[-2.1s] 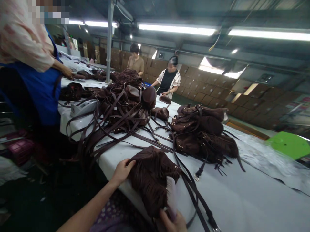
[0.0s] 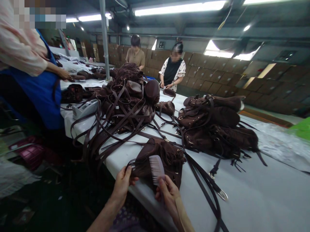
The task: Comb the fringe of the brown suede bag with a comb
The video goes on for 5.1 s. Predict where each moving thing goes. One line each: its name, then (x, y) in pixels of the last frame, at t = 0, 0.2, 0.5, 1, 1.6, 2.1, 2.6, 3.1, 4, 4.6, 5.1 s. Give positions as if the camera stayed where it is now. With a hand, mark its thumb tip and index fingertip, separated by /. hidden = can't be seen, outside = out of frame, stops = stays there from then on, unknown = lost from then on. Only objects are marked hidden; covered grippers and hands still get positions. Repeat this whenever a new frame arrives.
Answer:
brown suede fringed bag: (159, 166) (159, 166) (162, 165) (156, 162) (157, 162) (159, 162) (161, 162) (158, 156) (146, 156) (158, 159) (156, 159)
pale lilac comb: (158, 175) (159, 169) (157, 166) (144, 160) (157, 165) (155, 175) (161, 185) (155, 179) (145, 167) (152, 159) (145, 169)
left hand: (132, 164)/(132, 167) (137, 158)/(136, 162) (143, 157)/(141, 162) (161, 168)/(154, 173) (158, 179)/(162, 161) (156, 150)/(152, 155) (158, 152)/(154, 157) (152, 146)/(152, 148) (156, 144)/(159, 139) (153, 165)/(154, 146) unknown
right hand: (160, 176)/(158, 181) (162, 170)/(161, 166) (159, 171)/(161, 159) (146, 168)/(144, 172) (163, 162)/(156, 155) (159, 175)/(155, 169) (166, 188)/(160, 180) unknown

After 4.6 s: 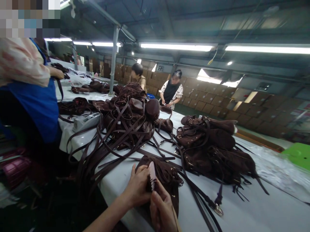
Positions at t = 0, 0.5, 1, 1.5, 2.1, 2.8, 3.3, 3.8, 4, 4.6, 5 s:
brown suede fringed bag: (159, 182) (157, 182) (155, 181) (151, 186) (151, 185) (156, 185) (158, 187) (153, 189) (154, 187) (147, 179) (146, 176)
pale lilac comb: (154, 183) (146, 195) (153, 207) (169, 202) (169, 204) (174, 202) (173, 189) (159, 206) (162, 179) (157, 201) (187, 225)
right hand: (153, 190)/(149, 178) (146, 206)/(147, 186) (157, 224)/(157, 199) (169, 202)/(166, 201) (170, 204)/(166, 203) (176, 203)/(172, 198) (178, 190)/(178, 180) (163, 181)/(157, 176) (168, 181)/(163, 169) (161, 202)/(155, 193) (191, 229)/(186, 214)

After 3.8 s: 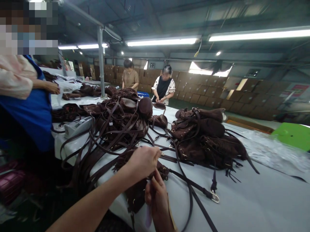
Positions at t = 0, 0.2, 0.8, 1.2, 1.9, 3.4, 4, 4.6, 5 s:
brown suede fringed bag: (140, 180) (142, 179) (141, 174) (140, 172) (139, 170) (139, 184) (142, 196) stops
pale lilac comb: (150, 197) (152, 171) (150, 193) (177, 209) (165, 206) (185, 205) (151, 218) (150, 219) (151, 221)
left hand: (160, 153)/(157, 158) (144, 160)/(147, 142) (152, 170)/(152, 174) (147, 161)/(145, 168) (142, 184)/(140, 194) (164, 203)/(163, 211) (136, 168)/(136, 164) (138, 179)/(137, 180) (145, 184)/(140, 184)
right hand: (152, 173)/(148, 169) (155, 171)/(153, 162) (152, 192)/(150, 186) (179, 211)/(177, 200) (169, 207)/(173, 195) (184, 209)/(178, 199) (158, 223)/(155, 211) (157, 231)/(156, 215) outside/(155, 215)

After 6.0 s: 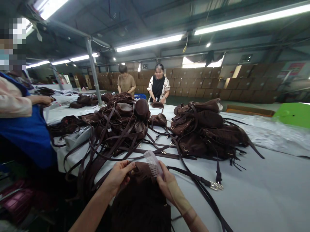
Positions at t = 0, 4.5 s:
pale lilac comb: (155, 168) (191, 190)
right hand: (158, 174)/(157, 160) (191, 195)/(188, 200)

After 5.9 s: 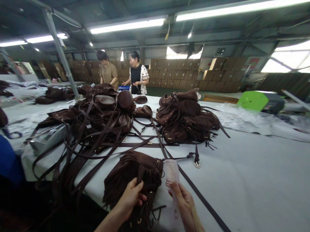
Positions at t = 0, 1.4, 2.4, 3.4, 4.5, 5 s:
brown suede fringed bag: (135, 184) (134, 184) (120, 182) (124, 180) (125, 179) (126, 178)
pale lilac comb: (173, 184) (169, 175) (144, 200) (139, 176) (141, 158) (129, 169)
left hand: (145, 181)/(143, 182) (137, 159)/(136, 165) (153, 157)/(149, 165) (147, 159)/(146, 160) (139, 141)/(139, 138) unknown
right hand: (172, 183)/(166, 182) (162, 181)/(164, 179) (140, 163)/(140, 169) (141, 172)/(134, 167) (137, 150)/(134, 154) (132, 171)/(128, 167)

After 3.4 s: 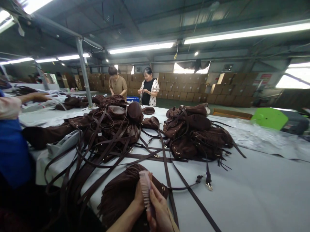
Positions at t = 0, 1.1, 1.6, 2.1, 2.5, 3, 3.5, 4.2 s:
brown suede fringed bag: (130, 195) (134, 194) (134, 193) (133, 193) (130, 187) (128, 187) (131, 189) (133, 193)
pale lilac comb: (147, 192) (150, 173) (138, 184) (181, 196) (165, 193) (158, 185) (169, 185) (157, 180)
left hand: (155, 174)/(153, 175) (149, 154)/(149, 151) unknown
right hand: (150, 189)/(141, 182) (146, 163)/(143, 167) (142, 186)/(136, 180) (172, 185)/(172, 177) (160, 182)/(161, 177) (151, 176)/(153, 173) (166, 175)/(166, 176) (148, 177)/(150, 174)

